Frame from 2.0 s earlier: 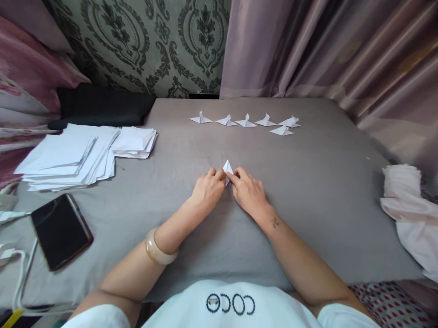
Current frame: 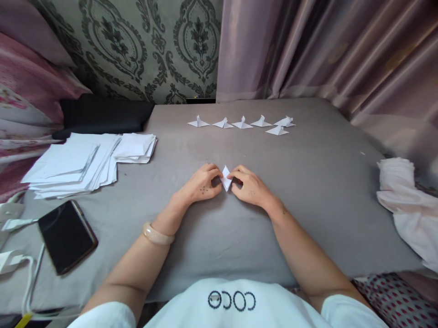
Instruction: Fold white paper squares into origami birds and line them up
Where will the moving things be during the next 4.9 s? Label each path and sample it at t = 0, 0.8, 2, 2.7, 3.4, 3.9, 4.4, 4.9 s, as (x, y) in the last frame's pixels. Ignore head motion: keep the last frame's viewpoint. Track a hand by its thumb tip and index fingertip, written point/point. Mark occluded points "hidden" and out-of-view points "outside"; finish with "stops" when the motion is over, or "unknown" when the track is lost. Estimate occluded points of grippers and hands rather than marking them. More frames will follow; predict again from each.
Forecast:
left hand: (219, 183)/(224, 179) (221, 176)/(221, 179) (221, 176)/(219, 179) (223, 187)/(225, 187) (216, 185)/(224, 186) (223, 173)/(220, 176) (223, 177)/(222, 176) (229, 172)/(225, 165)
right hand: (235, 184)/(228, 180) (232, 175)/(231, 179) (230, 175)/(232, 179) (233, 180)/(226, 180) (236, 183)/(227, 185) (239, 173)/(234, 171) (230, 177)/(229, 173) (234, 170)/(239, 160)

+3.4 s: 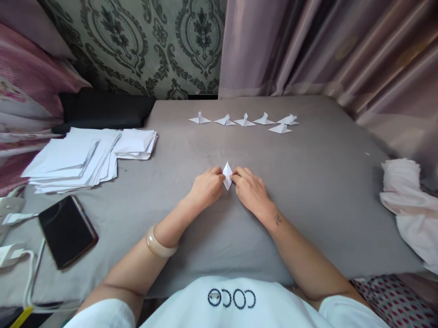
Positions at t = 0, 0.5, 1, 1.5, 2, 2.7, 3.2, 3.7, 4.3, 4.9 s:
white folded paper bird: (227, 176) (229, 176) (227, 176) (232, 170) (229, 163) (231, 169) (232, 173) (231, 173) (230, 173) (225, 168)
left hand: (217, 183)/(225, 184) (224, 171)/(221, 174) (224, 175)/(223, 174) (231, 171)/(226, 164) (229, 168)/(229, 164) (221, 165)/(229, 167) (228, 172)/(230, 168) (231, 174)/(228, 172) (232, 173)/(228, 162) (228, 169)/(222, 173)
right hand: (237, 181)/(228, 183) (240, 171)/(235, 169) (232, 176)/(230, 171) (235, 168)/(241, 158) (241, 169)/(243, 162) (239, 168)/(236, 169) (239, 171)/(234, 172) (234, 174)/(231, 173) (233, 174)/(229, 169) (222, 181)/(226, 183)

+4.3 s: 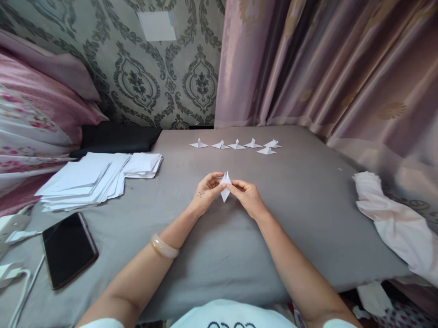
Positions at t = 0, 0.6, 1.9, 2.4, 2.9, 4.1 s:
left hand: (227, 185)/(223, 177) (223, 182)/(218, 186) (222, 184)/(222, 184) (230, 185)/(231, 184) (234, 188)/(234, 189) (234, 190)/(236, 189)
right hand: (228, 186)/(224, 182) (219, 193)/(223, 195) (222, 197)/(225, 198) (234, 186)/(232, 183) (231, 187)/(232, 187) (234, 185)/(234, 187)

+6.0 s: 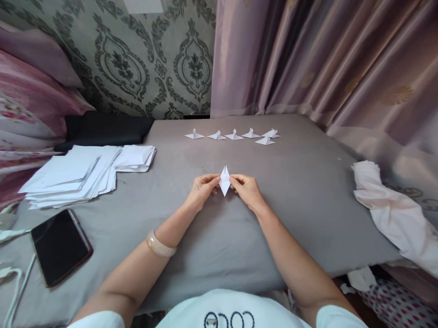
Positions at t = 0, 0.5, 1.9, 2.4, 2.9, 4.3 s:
left hand: (223, 179)/(224, 178) (217, 181)/(220, 182) stops

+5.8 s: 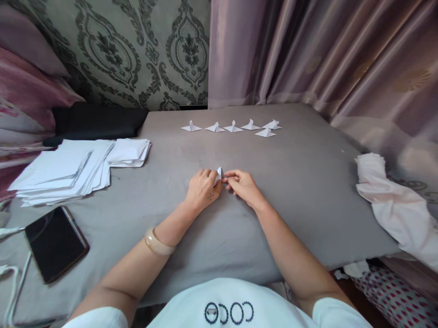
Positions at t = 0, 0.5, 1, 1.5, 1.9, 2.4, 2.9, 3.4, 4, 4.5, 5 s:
left hand: (219, 181)/(217, 178) (217, 170)/(218, 172) (218, 173)/(220, 176) (216, 180)/(217, 175) (218, 181)/(220, 178) (217, 177)/(218, 179) (218, 176)/(217, 179) (217, 177)/(216, 180) (217, 177)/(219, 175) (215, 188)/(224, 186) (212, 191)/(222, 183)
right hand: (229, 180)/(224, 176) (228, 171)/(228, 168) (228, 173)/(230, 170) (229, 178)/(225, 177) (229, 181)/(225, 180) (227, 176)/(228, 179) (227, 175)/(227, 179) (227, 176)/(228, 180) (229, 175)/(228, 175) (229, 183)/(221, 182) (230, 187)/(219, 182)

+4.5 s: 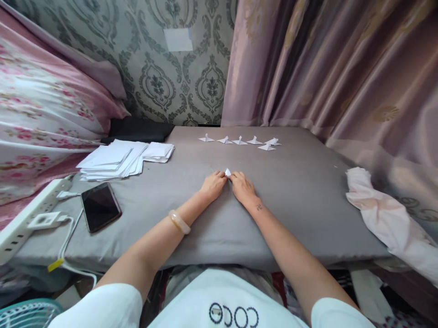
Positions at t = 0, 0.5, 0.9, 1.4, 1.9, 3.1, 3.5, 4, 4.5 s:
left hand: (221, 183)/(228, 183) (218, 185)/(227, 181) (216, 183)/(225, 180) (211, 181)/(219, 177) (216, 178)/(219, 176) (225, 176)/(223, 178) (219, 176)/(218, 179) (218, 178)/(219, 176) (217, 177)/(220, 172)
right hand: (233, 179)/(226, 179) (233, 183)/(225, 179) (236, 182)/(228, 181) (240, 171)/(234, 171) (232, 178)/(228, 178) (229, 177)/(228, 177) (226, 175)/(224, 177) (231, 177)/(226, 177) (234, 175)/(227, 173)

